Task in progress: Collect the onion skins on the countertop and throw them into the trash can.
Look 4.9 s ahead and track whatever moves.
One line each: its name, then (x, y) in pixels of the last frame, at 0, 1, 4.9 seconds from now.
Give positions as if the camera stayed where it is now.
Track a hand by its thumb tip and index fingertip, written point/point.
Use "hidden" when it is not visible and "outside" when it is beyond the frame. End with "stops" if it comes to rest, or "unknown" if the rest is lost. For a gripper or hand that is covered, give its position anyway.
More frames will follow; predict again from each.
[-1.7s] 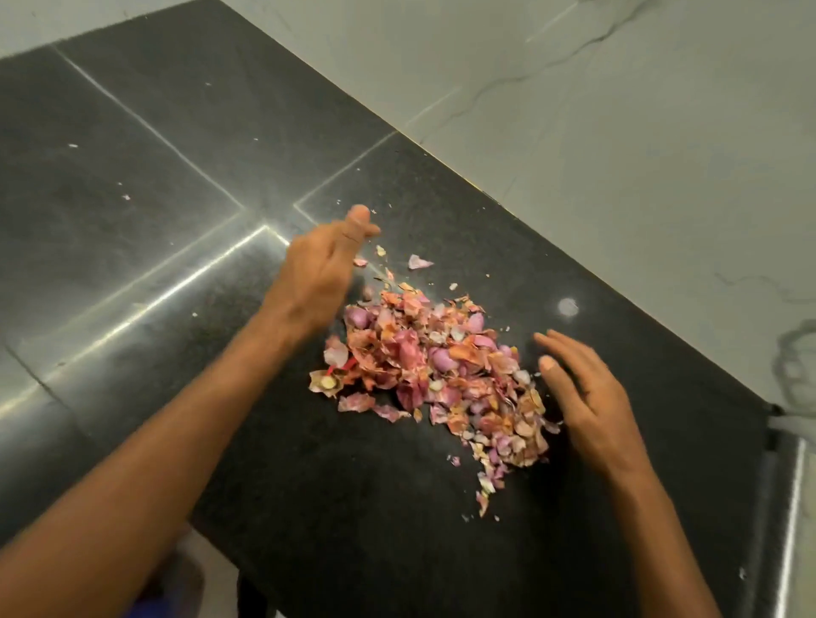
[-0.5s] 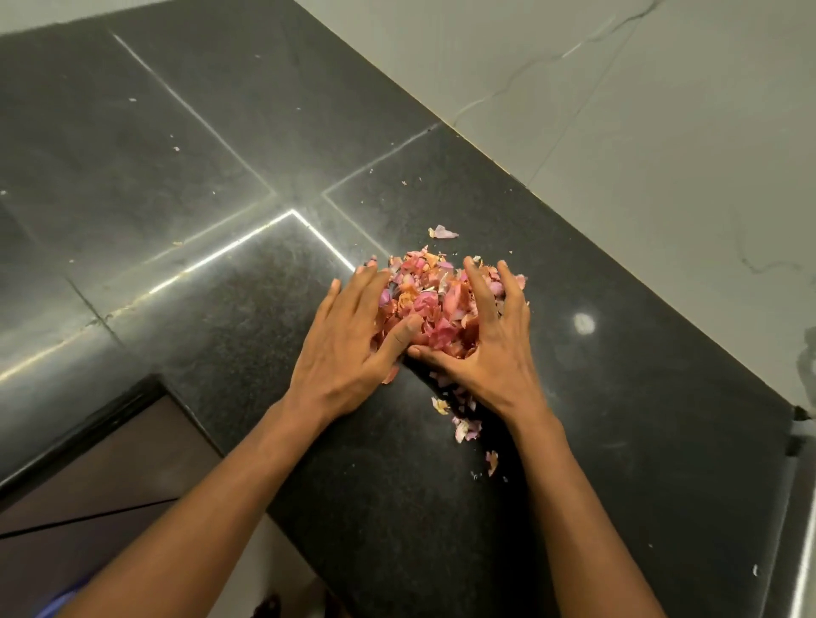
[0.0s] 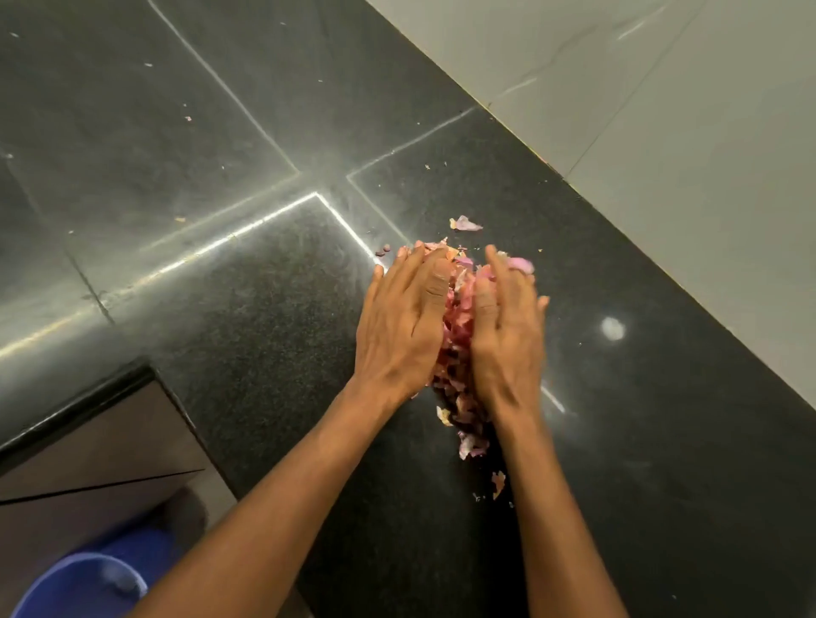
large bunch of pink onion skins: (456, 319) (476, 293) hidden
left hand: (440, 269)/(447, 243) (461, 259)/(475, 237) unknown
right hand: (488, 278)/(493, 247) (474, 270)/(474, 253) unknown

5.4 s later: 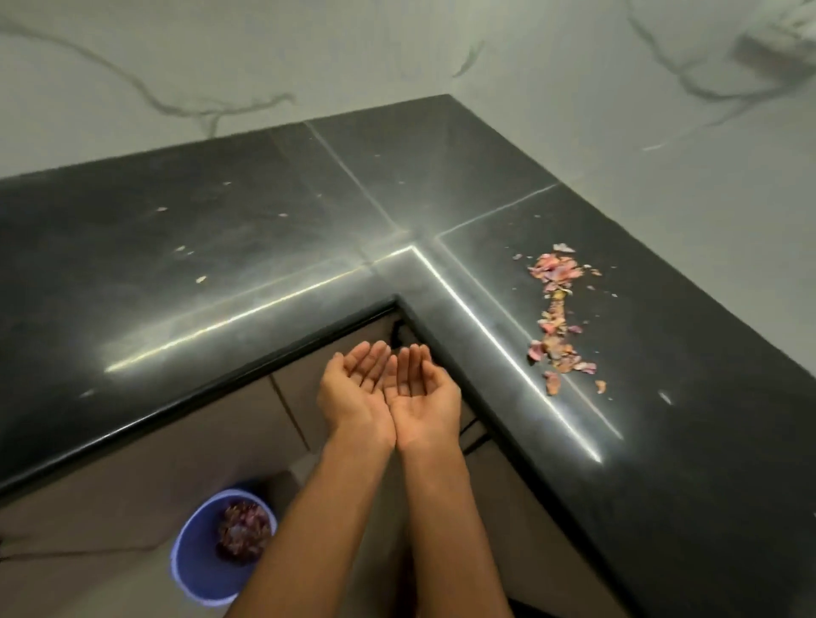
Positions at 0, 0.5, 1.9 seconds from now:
small bunch of pink onion skins: (556, 312) (556, 312) (524, 269)
left hand: (343, 360)/(371, 350) (516, 297)/(536, 301) (530, 237)/(513, 237)

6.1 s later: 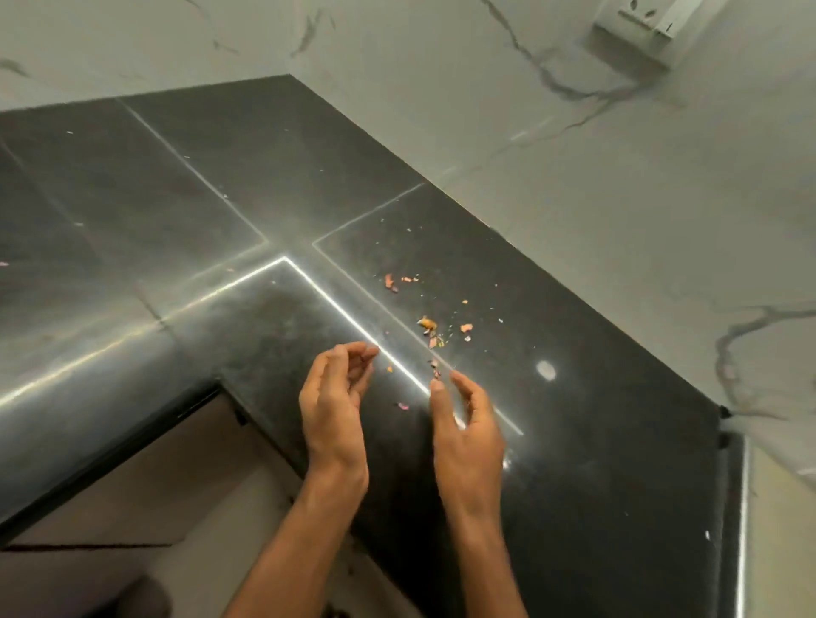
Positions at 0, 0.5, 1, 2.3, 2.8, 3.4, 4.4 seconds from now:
pink and orange onion skin scraps: (430, 329) (425, 327) hidden (425, 337) (417, 355) hidden hidden
left hand: (343, 354)/(366, 348) (320, 292)/(350, 295) (332, 292)/(352, 298) (339, 293)/(354, 300) (398, 305)/(373, 284) (408, 316)/(401, 300) (378, 300)/(392, 301)
right hand: (437, 382)/(449, 371) (430, 309)/(482, 283) (408, 322)/(426, 293) (369, 247)/(384, 225) (416, 320)/(390, 317) (404, 345)/(393, 319) (372, 346)/(379, 312)

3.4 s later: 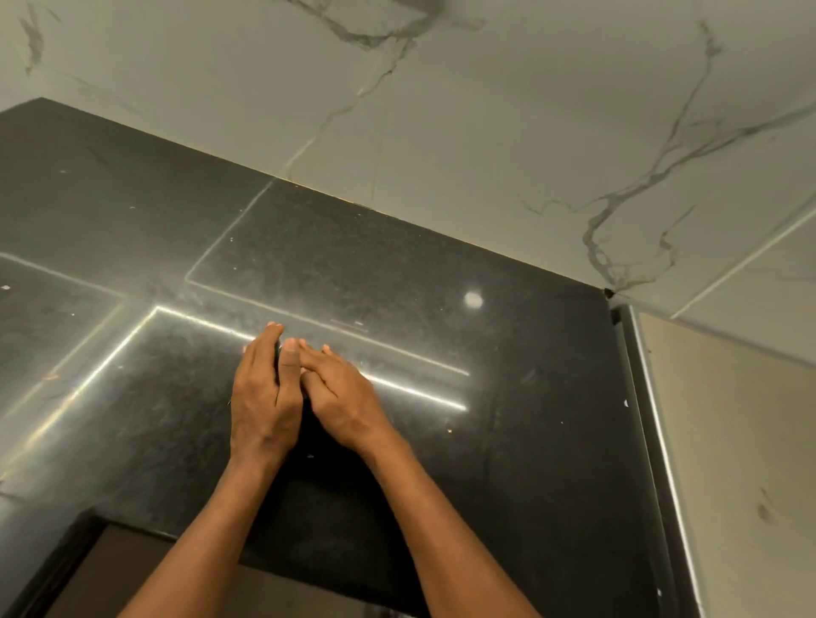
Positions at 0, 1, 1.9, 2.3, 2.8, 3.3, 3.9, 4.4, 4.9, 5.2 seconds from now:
pink and orange onion skin scraps: hidden hidden (305, 419) (299, 425) (299, 429) (329, 414) (289, 458) (293, 463) (298, 470) outside
left hand: (290, 344)/(280, 325) (246, 343)/(270, 332) (215, 390)/(264, 369) (203, 391)/(257, 372) (200, 391)/(255, 374) (196, 393)/(253, 377) (186, 387)/(252, 376) (185, 387)/(250, 373) (78, 580)/(179, 514) outside
right hand: (302, 371)/(281, 347) (270, 385)/(265, 345) (321, 371)/(295, 365) (276, 430)/(292, 382) (288, 482)/(282, 426) (346, 412)/(330, 402) (286, 505)/(277, 450) (309, 503)/(288, 507) (305, 489)/(298, 463) outside

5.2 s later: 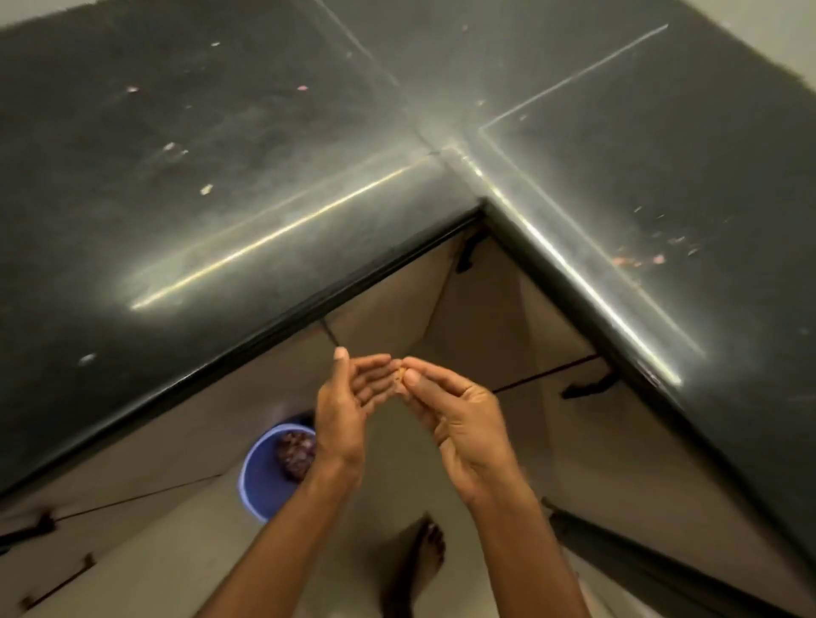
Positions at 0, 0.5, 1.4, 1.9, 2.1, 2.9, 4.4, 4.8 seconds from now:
tiny onion skin flakes: (637, 262) (637, 262) (637, 262) (637, 262) (637, 262) (630, 262) hidden (454, 407)
left hand: (343, 352)/(389, 362) (243, 447)/(256, 452) (275, 439)/(293, 452) (466, 313)/(504, 334) (585, 272)/(621, 297) (496, 276)/(514, 259) unknown
right hand: (407, 387)/(403, 368) (277, 484)/(274, 484) (310, 459)/(300, 455) (549, 356)/(558, 372) (659, 323)/(688, 335) (607, 263)/(637, 213) unknown

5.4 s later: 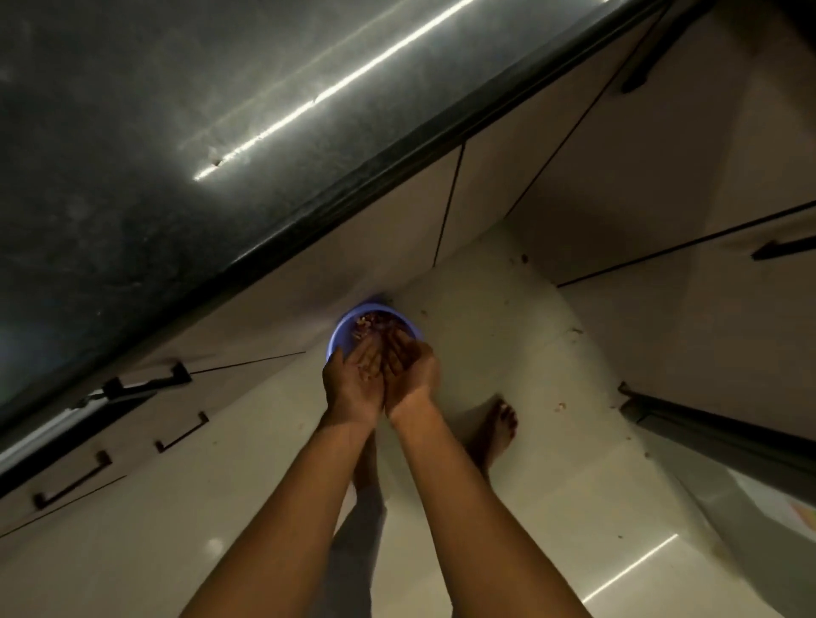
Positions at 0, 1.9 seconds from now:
left hand: (343, 346)/(372, 341) (380, 352)/(373, 352)
right hand: (406, 345)/(388, 332) (410, 326)/(372, 336)

